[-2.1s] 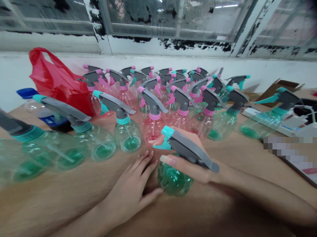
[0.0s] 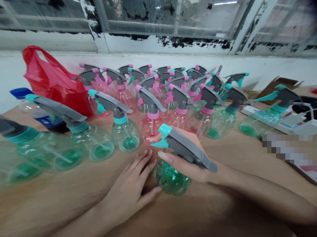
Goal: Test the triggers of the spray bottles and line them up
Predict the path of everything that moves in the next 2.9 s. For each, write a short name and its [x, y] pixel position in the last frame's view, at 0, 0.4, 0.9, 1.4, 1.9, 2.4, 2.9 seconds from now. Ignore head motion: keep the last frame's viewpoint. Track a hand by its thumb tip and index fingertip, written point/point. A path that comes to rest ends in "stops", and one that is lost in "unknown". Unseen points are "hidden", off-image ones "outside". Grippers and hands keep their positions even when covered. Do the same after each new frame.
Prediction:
right hand: [160, 158]/[153, 145] [161, 158]/[154, 147] [160, 155]/[169, 158] [160, 158]/[154, 145] [161, 158]/[153, 144] [158, 159]/[167, 154] [160, 163]/[156, 146]

